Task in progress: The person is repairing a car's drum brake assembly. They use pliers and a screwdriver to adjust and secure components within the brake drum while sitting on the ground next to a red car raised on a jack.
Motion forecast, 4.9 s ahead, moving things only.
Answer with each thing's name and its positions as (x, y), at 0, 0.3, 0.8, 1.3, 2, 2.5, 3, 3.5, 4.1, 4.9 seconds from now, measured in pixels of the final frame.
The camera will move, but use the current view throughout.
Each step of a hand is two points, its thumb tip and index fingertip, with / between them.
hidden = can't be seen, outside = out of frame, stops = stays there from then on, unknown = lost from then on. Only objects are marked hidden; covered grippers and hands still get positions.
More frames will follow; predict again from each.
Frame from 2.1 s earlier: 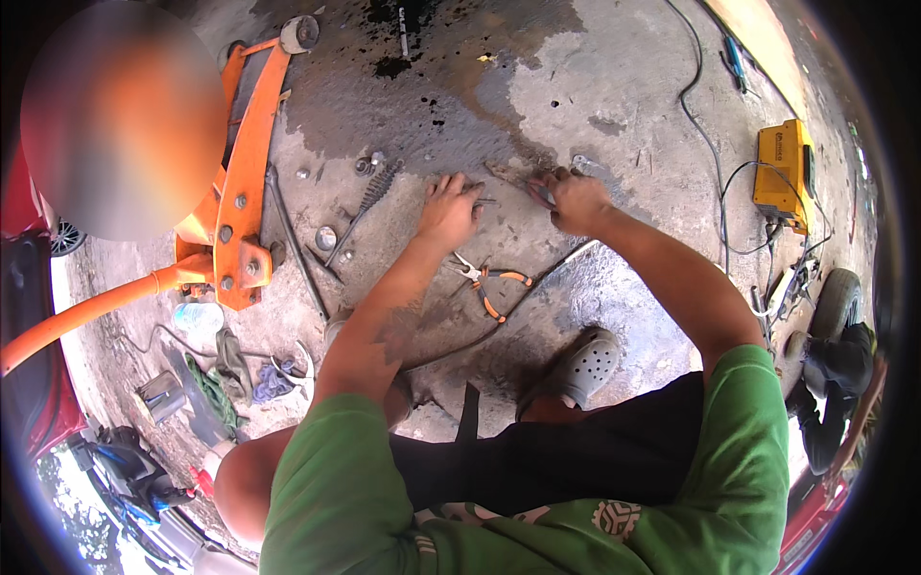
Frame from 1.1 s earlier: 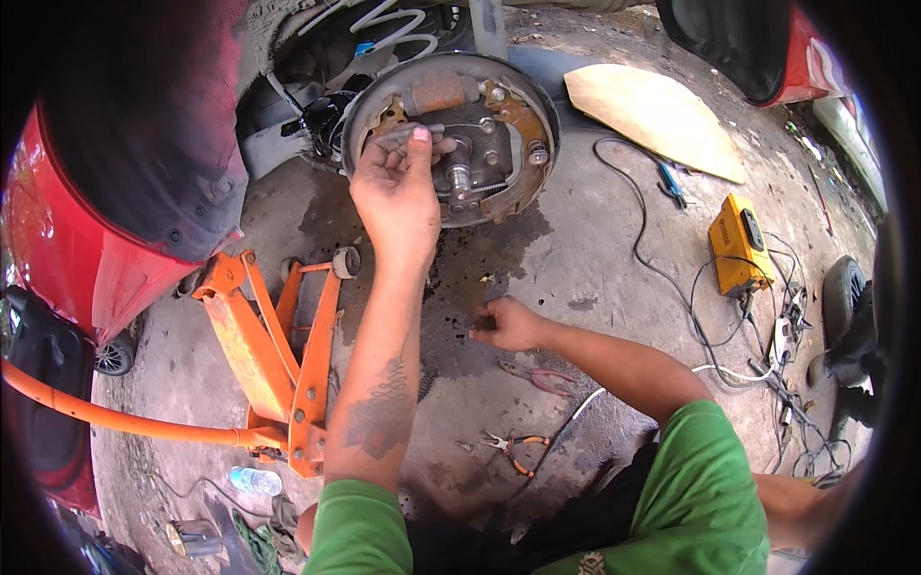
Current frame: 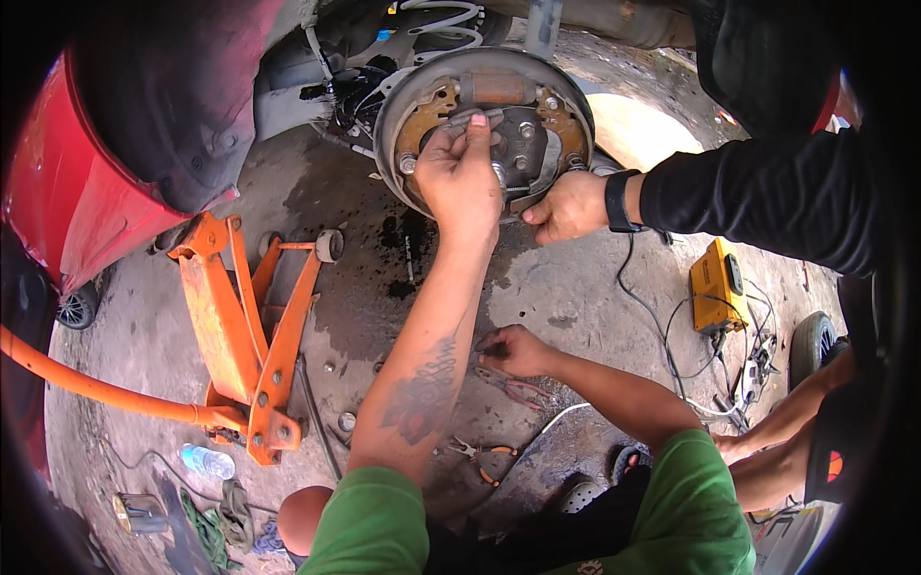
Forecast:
metal brake adjuster strut with spring: (475, 119) (478, 112) (477, 114) (480, 109) (472, 114) (477, 109) (481, 107) (480, 106) (477, 107) (495, 114)
right hand: (481, 362)/(479, 354) (473, 346)/(469, 339) (465, 354)/(456, 344) (458, 355)/(445, 344) (469, 358)/(454, 346) (467, 363)/(452, 349) (467, 366)/(456, 355) (468, 364)/(459, 355) (475, 327)/(470, 322) (523, 124)/(513, 140)

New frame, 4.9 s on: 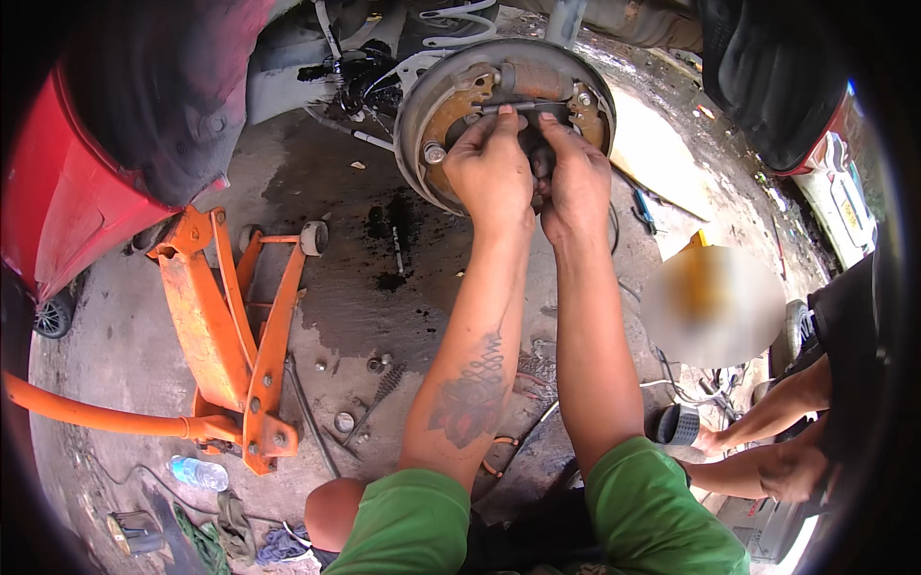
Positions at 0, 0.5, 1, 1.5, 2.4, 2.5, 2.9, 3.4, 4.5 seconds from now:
metal brake adjuster strut with spring: (517, 106) (512, 102) (515, 105) (497, 150) (493, 107) (491, 107) (506, 103) stops
left hand: (506, 108)/(512, 110) (496, 105)/(504, 111) (495, 100)/(494, 107) (502, 157)/(496, 157) (480, 112)/(491, 115) (477, 110)/(489, 111) (491, 101)/(497, 106) (498, 94)/(495, 100) (506, 95)/(492, 100)
right hand: (544, 118)/(533, 133) (526, 96)/(512, 112) (534, 96)/(512, 109) (505, 139)/(500, 160) (495, 109)/(491, 102) (493, 109)/(486, 103) (509, 110)/(508, 106) (527, 133)/(522, 128) (566, 218)/(562, 218)

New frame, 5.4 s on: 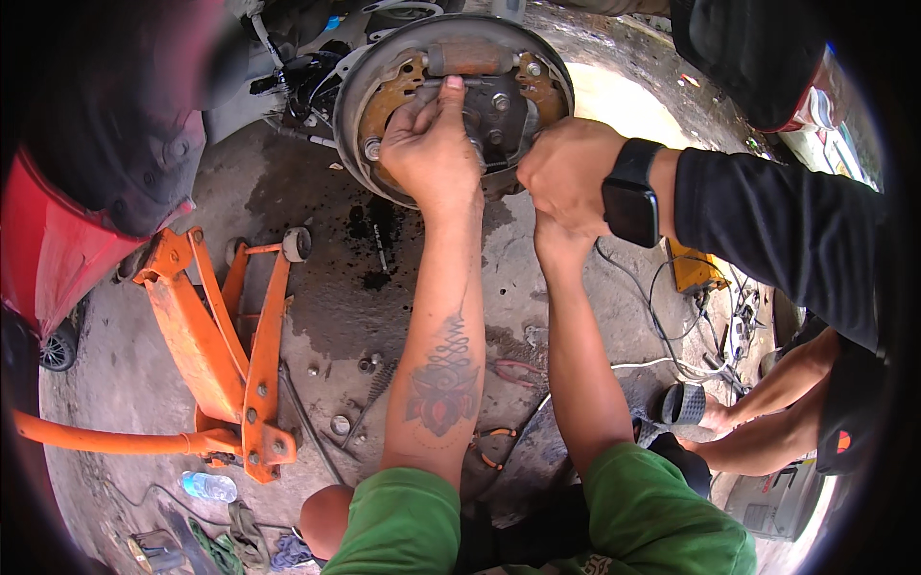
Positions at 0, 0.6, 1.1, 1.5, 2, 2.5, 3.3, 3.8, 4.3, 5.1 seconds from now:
right hand: (531, 190)/(557, 171) (557, 174)/(577, 149) (577, 170)/(561, 141) (580, 151)/(588, 142) (542, 154)/(551, 128) (533, 143)/(564, 135) (552, 121)/(582, 102) (550, 103)/(562, 84) (512, 105)/(563, 70) (452, 400)/(455, 389)

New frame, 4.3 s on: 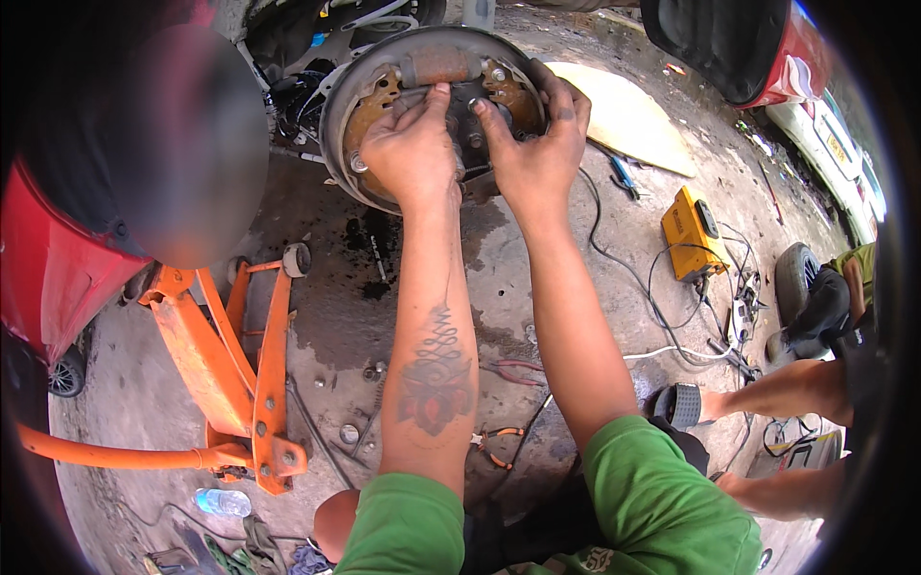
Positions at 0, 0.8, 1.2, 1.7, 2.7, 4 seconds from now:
metal brake adjuster strut with spring: (446, 88) hidden hidden (445, 85) (453, 116) (443, 122)
red-handled pliers: (499, 368) (499, 368) (499, 368) (503, 372) outside (492, 74)
right hand: (488, 108)/(535, 69) (458, 402)/(460, 392) (491, 461)/(494, 427) (515, 391)/(510, 366) (508, 275)/(508, 239) (483, 242)/(483, 214)

